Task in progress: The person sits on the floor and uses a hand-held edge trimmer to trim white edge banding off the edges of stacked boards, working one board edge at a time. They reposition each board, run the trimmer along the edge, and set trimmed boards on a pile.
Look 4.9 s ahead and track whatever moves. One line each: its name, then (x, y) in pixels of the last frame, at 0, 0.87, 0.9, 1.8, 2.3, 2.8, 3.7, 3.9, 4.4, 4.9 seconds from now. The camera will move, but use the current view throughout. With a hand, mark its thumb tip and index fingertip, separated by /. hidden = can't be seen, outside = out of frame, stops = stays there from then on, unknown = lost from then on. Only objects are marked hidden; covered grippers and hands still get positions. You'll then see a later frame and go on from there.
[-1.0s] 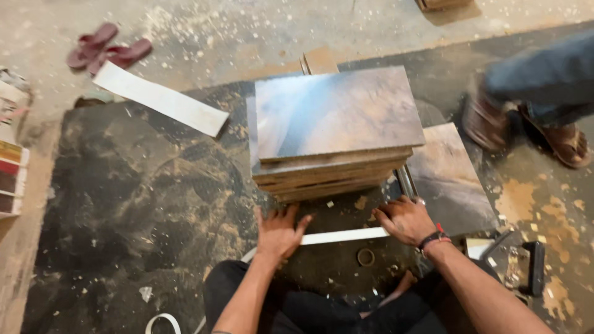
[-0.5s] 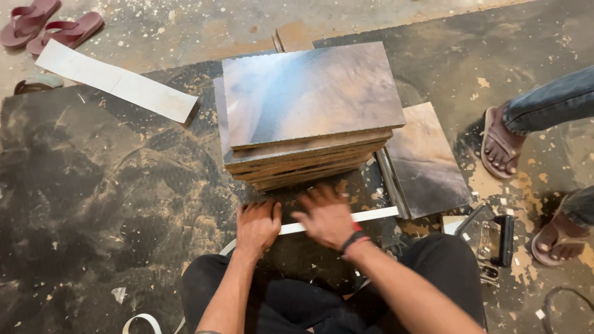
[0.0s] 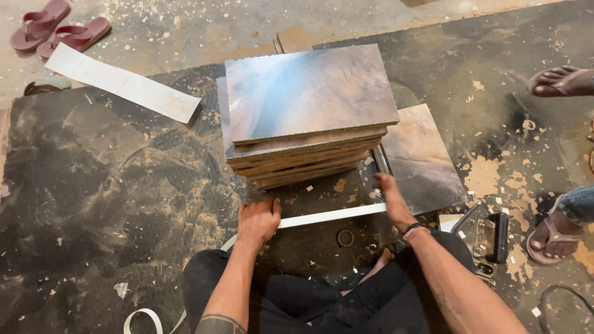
dark laminated board: (327, 218) (329, 215) (329, 214) (301, 223) (323, 223) (297, 222) (328, 209) (324, 212) (323, 214) (345, 206)
long white edge banding strip: (323, 217) (324, 214) (325, 213) (298, 221) (318, 221) (287, 221) (318, 203) (313, 201) (305, 202) (271, 218)
left hand: (277, 201)/(276, 202) (279, 199)/(277, 204) (279, 199)/(277, 204) (282, 202)/(279, 205) (278, 206)/(277, 206) (275, 236)/(262, 208) (300, 220)/(292, 204) (291, 216)/(286, 201) (294, 214)/(288, 197) (336, 199)/(337, 192)
right hand: (385, 171)/(372, 170) (389, 201)/(397, 203) (389, 202)/(397, 203) (305, 205)/(305, 200) (359, 196)/(363, 191) (310, 231)/(308, 202) (357, 206)/(362, 187) (362, 202)/(365, 180) (363, 196)/(359, 188) (366, 189)/(363, 181)

